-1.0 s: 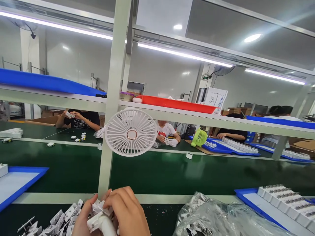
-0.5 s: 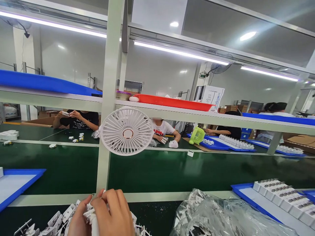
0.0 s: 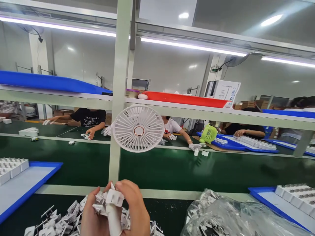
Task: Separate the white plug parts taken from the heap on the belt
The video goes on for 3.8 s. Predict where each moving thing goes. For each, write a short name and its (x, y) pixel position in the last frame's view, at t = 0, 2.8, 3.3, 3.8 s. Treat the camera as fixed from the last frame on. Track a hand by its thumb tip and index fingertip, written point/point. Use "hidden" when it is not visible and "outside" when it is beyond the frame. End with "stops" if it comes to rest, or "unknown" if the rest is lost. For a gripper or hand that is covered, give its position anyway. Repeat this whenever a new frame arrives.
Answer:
handful of white plug parts: (102, 203) hidden hidden (89, 197)
right hand: (119, 203)/(113, 185) (125, 209)/(115, 188) (102, 212)/(100, 206) (114, 209)/(110, 210)

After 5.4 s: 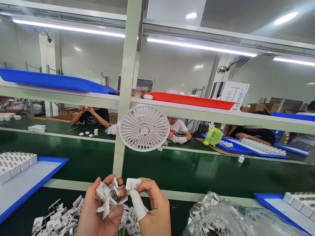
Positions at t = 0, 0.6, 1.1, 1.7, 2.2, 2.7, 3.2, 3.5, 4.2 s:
handful of white plug parts: (109, 197) (98, 191) (98, 190) (114, 195) (115, 197) (122, 200) (128, 223) (124, 218) (111, 202)
white two-pin plug part: (133, 184) (121, 199) hidden hidden hidden hidden hidden hidden hidden
white two-pin plug part: hidden hidden hidden hidden hidden (141, 187) (147, 199) (137, 191) (129, 200)
left hand: (106, 179)/(113, 177) (98, 180)/(102, 174) (99, 180)/(102, 174) (113, 181)/(118, 177) (116, 183)/(120, 180) (121, 182)/(126, 185) (133, 187)/(136, 200) (137, 192)/(138, 197) (120, 180)/(123, 192)
right hand: (135, 192)/(137, 195) (127, 205)/(122, 204) (121, 218)/(119, 215) (130, 193)/(131, 204) (132, 189)/(135, 200) (144, 184)/(141, 186) (148, 202)/(146, 189) (138, 194)/(137, 187) (143, 203)/(131, 198)

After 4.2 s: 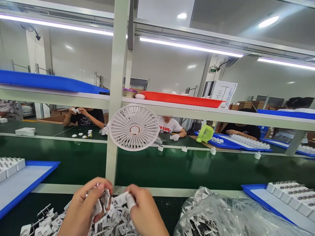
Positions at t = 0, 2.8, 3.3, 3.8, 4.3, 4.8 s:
handful of white plug parts: (99, 202) (112, 212) (118, 214) (124, 217) (119, 214) (113, 214)
white two-pin plug part: hidden hidden (125, 194) (132, 189) (130, 190) (127, 189)
left hand: (109, 179)/(113, 191) (118, 193)/(112, 200) unknown
right hand: (134, 201)/(123, 197) (121, 215)/(113, 205) (135, 201)/(128, 191) (138, 196)/(133, 183) (138, 200)/(132, 187) (137, 196)/(131, 181)

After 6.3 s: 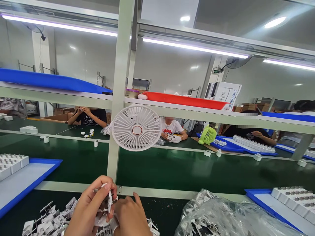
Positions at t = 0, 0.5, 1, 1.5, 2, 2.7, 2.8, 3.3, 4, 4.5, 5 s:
handful of white plug parts: (102, 206) (101, 209) (109, 212) (112, 208) (111, 202) (114, 214) (114, 213) (96, 195) (108, 211) (107, 211) (107, 208)
white two-pin plug part: (110, 200) (109, 200) (116, 204) (121, 199) (132, 182) (129, 197) (127, 196) (113, 203) hidden hidden hidden
white two-pin plug part: hidden hidden hidden hidden hidden hidden hidden hidden (113, 201) (125, 194) (124, 192)
left hand: (113, 178)/(114, 192) (113, 177)/(114, 191) (121, 181)/(121, 175) (122, 181)/(122, 177) (120, 176)/(122, 187) (126, 197)/(134, 199) (125, 196)/(132, 199) (106, 179)/(111, 183) (122, 204)/(122, 193) (123, 198)/(123, 210) (123, 192)/(118, 211)
right hand: (120, 229)/(110, 217) (127, 216)/(115, 203) (122, 205)/(112, 191) (119, 209)/(114, 195) (128, 187)/(134, 172) (124, 207)/(129, 183) (123, 207)/(127, 184) (114, 207)/(111, 196) (118, 195)/(120, 203) (129, 193)/(130, 200) (127, 195)/(125, 197)

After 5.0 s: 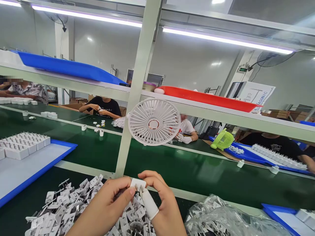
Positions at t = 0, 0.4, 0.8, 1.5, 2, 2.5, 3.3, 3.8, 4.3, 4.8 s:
handful of white plug parts: (121, 197) (121, 195) (122, 196) (123, 198) (123, 200) (125, 200) (128, 199) (123, 194) stops
white two-pin plug part: (138, 185) (138, 183) (139, 199) hidden hidden hidden hidden hidden hidden hidden
white two-pin plug part: hidden hidden hidden (131, 189) (133, 191) (132, 181) (139, 180) (140, 186) (138, 194) (140, 190)
left hand: (137, 185)/(130, 202) (137, 183)/(133, 200) (134, 176)/(129, 191) (130, 173)/(135, 173) (131, 170)/(134, 168) (132, 170)/(133, 167) (138, 181)/(141, 176) (136, 183)/(139, 173) (137, 185)/(139, 176) (135, 190)/(140, 179)
right hand: (140, 188)/(139, 190) (139, 188)/(137, 190) (152, 204)/(141, 201) (136, 186)/(133, 179) (138, 181)/(135, 184) (133, 188)/(129, 181) (146, 188)/(144, 177) (147, 181)/(143, 191) (153, 183)/(148, 194) unknown

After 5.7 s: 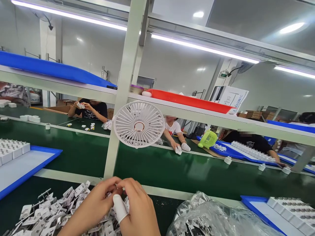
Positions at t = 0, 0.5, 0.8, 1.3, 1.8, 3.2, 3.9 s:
handful of white plug parts: (112, 195) (106, 196) (119, 190) (128, 191) hidden (114, 204) (106, 203)
white two-pin plug part: hidden hidden hidden hidden hidden (118, 188) (125, 190)
left hand: (122, 191)/(127, 193) (112, 176)/(112, 177) (117, 180)/(119, 179) (115, 172)/(125, 180) (102, 167)/(123, 162) (119, 175)/(123, 186) (115, 177)/(118, 193)
right hand: (121, 198)/(115, 193) (99, 204)/(104, 181) (117, 189)/(115, 181) (125, 184)/(120, 187) unknown

